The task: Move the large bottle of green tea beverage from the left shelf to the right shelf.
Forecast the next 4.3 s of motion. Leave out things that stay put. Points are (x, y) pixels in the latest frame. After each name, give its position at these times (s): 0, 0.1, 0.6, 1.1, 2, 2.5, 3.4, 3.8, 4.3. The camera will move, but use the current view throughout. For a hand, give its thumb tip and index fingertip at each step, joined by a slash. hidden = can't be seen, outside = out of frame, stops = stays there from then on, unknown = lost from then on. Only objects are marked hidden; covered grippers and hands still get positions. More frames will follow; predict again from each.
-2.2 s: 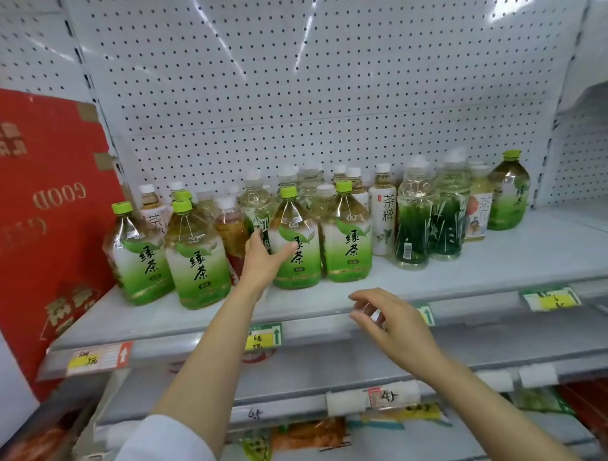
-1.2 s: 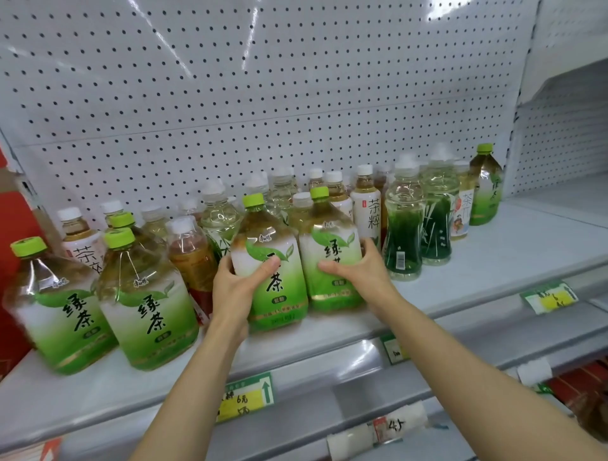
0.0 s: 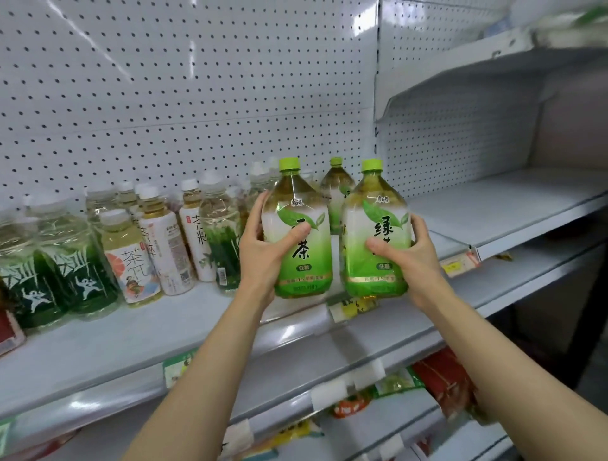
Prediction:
large green tea bottle: (297, 234) (311, 228) (372, 208) (388, 205) (389, 197) (381, 198) (377, 195) stops
large green tea bottle: (375, 234) (389, 229) (444, 204) (447, 198) (425, 191) (410, 192) stops
large green tea bottle: (336, 193) (336, 193) (336, 193) (336, 193) (336, 193) (336, 193) (336, 193) (334, 201) (333, 208)
left hand: (311, 222)/(269, 187) (325, 216)/(285, 181) (387, 197)/(345, 172) (401, 194)/(364, 179) (404, 193)/(366, 176) (395, 195)/(356, 177) (344, 219)/(326, 210) (309, 241)/(295, 232) (262, 251)/(256, 241)
right hand: (367, 245)/(388, 216) (381, 240)/(402, 210) (441, 213)/(452, 188) (443, 208)/(447, 188) (419, 202)/(425, 179) (408, 203)/(408, 180) (384, 211)/(381, 187) (324, 183)/(339, 159) (318, 166)/(337, 161)

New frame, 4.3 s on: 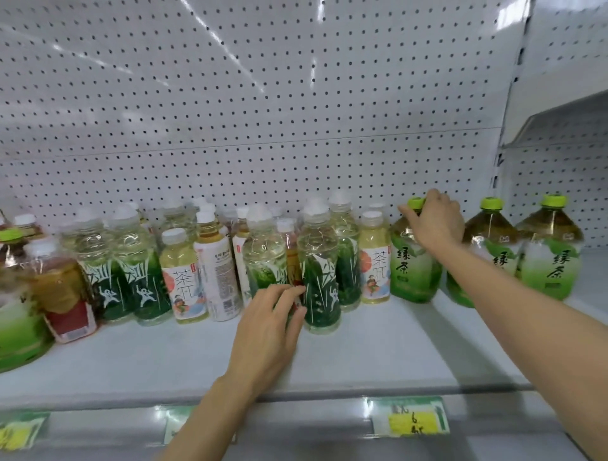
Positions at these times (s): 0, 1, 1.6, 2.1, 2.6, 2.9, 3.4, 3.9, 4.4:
large green tea bottle: (415, 255) (408, 315) (258, 345) (284, 379) (419, 398) (530, 412) outside outside (592, 284)
large green tea bottle: hidden outside outside (2, 315) (66, 312) (293, 337) (485, 298) (531, 287) (518, 283)
left hand: (302, 305)/(301, 287) (258, 326)/(249, 301) (1, 300)/outside (7, 297)/outside (64, 265)/(86, 260) (289, 288)/(277, 277) (493, 267)/(434, 257) (546, 275)/(475, 264) (519, 307)/(462, 255)
right hand: (403, 201)/(431, 196) (407, 306)/(421, 259) (235, 334)/(276, 287) (259, 367)/(310, 322) (424, 390)/(437, 333) (573, 409)/(541, 339) outside outside (602, 318)/outside

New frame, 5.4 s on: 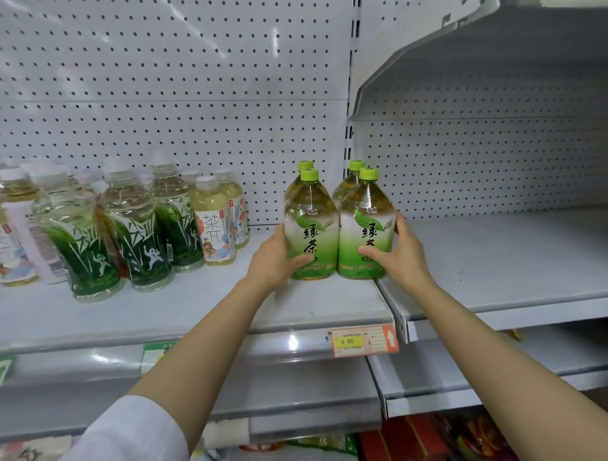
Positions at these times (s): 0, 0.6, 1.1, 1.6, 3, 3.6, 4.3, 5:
large green tea bottle: (366, 229) (358, 213) stops
large green tea bottle: (312, 229) (300, 216) stops
left hand: (314, 256)/(291, 229) (205, 307)/(196, 290) outside outside outside outside outside outside
right hand: (359, 249)/(385, 208) (254, 295)/(264, 284) (3, 402)/(38, 374) outside outside outside outside outside

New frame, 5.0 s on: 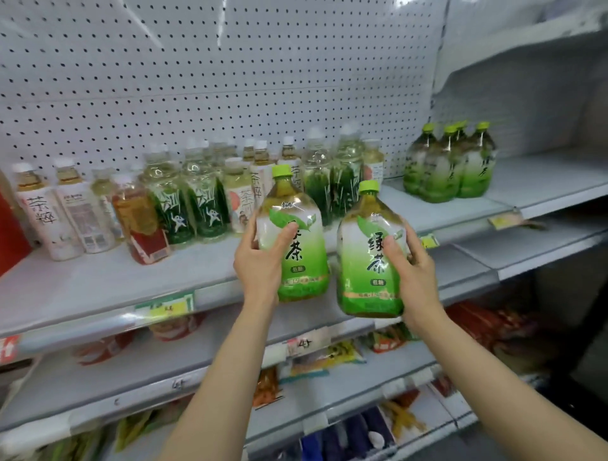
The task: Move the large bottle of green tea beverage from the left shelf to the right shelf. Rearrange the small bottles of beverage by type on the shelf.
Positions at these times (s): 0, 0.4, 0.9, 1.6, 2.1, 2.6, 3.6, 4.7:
large green tea bottle: (292, 239) (377, 195) (436, 179) (483, 168) (486, 167) (485, 168) (481, 168) hidden
large green tea bottle: (371, 255) (447, 229) (499, 192) (516, 166) (511, 165) (509, 166) (521, 161) hidden
green sports drink bottle with white cap: (318, 179) (318, 179) (318, 179) (318, 179) (318, 179) (318, 179) (318, 179) (281, 189)
left hand: (296, 219)/(263, 207) (382, 177)/(347, 172) (437, 165)/(390, 163) (478, 165)/(434, 163) (472, 182)/(446, 160) (469, 196)/(437, 166) (383, 230)/(374, 211) (297, 172)/(245, 178)
right hand: (382, 235)/(394, 214) (462, 218)/(473, 196) (511, 181)/(514, 166) (519, 161)/(517, 148) (502, 171)/(505, 152) (498, 176)/(509, 162) (433, 210)/(427, 200) (329, 192)/(355, 164)

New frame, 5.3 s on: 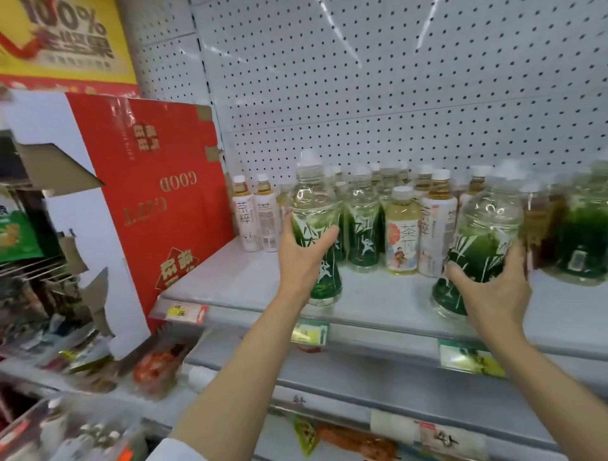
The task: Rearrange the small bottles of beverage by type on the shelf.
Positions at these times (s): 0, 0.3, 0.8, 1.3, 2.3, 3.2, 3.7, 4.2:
green sports drink bottle with white cap: (315, 233) (259, 236) (205, 233) (192, 237) (185, 234) (188, 244) stops
green sports drink bottle with white cap: (480, 245) (382, 237) (276, 238) (225, 224) (218, 238) stops
small white-label tea bottle: (267, 214) (267, 214) (267, 214) (267, 214) (268, 215) (257, 232) (319, 246) (366, 247)
small white-label tea bottle: (246, 214) (246, 214) (246, 214) (246, 214) (246, 214) (245, 214) (249, 212) (239, 177)
left hand: (337, 227)/(298, 207) (283, 232)/(253, 214) (224, 233)/(207, 222) (206, 239)/(194, 224) (208, 234)/(175, 203) (240, 175)/(241, 172) (249, 187)/(242, 181) (224, 113)/(222, 102)
right hand: (444, 263)/(497, 231) (354, 259)/(393, 224) (263, 263)/(288, 222) (213, 243)/(235, 214) (250, 196)/(274, 173) (231, 226)/(255, 190) (290, 233)/(326, 196) (344, 231)/(377, 195)

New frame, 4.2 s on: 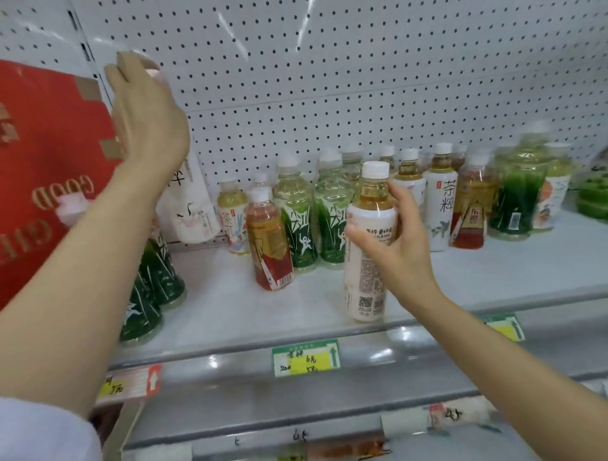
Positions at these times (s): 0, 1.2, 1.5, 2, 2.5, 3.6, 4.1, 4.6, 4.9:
small white-label tea bottle: (370, 242) (284, 250) stops
small white-label tea bottle: (182, 176) (229, 249) (229, 249) (229, 249) (229, 249) (229, 249) (229, 249) (229, 249) hidden
gold and red energy drink bottle: (268, 240) (268, 240) (258, 239) (253, 160) (317, 110) (406, 186) (500, 219) (539, 224) (544, 217)
gold and red energy drink bottle: (261, 183) (261, 183) (261, 183) (261, 183) (261, 183) (241, 65) (448, 128) (485, 224) (502, 219)
left hand: (148, 80)/(139, 64) (259, 173)/(248, 164) (266, 200)/(262, 197) (254, 68)/(244, 87) (267, 154)/(259, 155) outside (405, 33)/(410, 47) (473, 153)/(474, 159) (494, 165)/(496, 164)
right hand: (348, 228)/(380, 180) (258, 237)/(282, 193) (258, 239)/(281, 191) (281, 154)/(293, 128) (316, 120)/(324, 108) (410, 187)/(397, 177) (503, 216)/(476, 208) (523, 233)/(528, 208) (532, 223)/(530, 198)

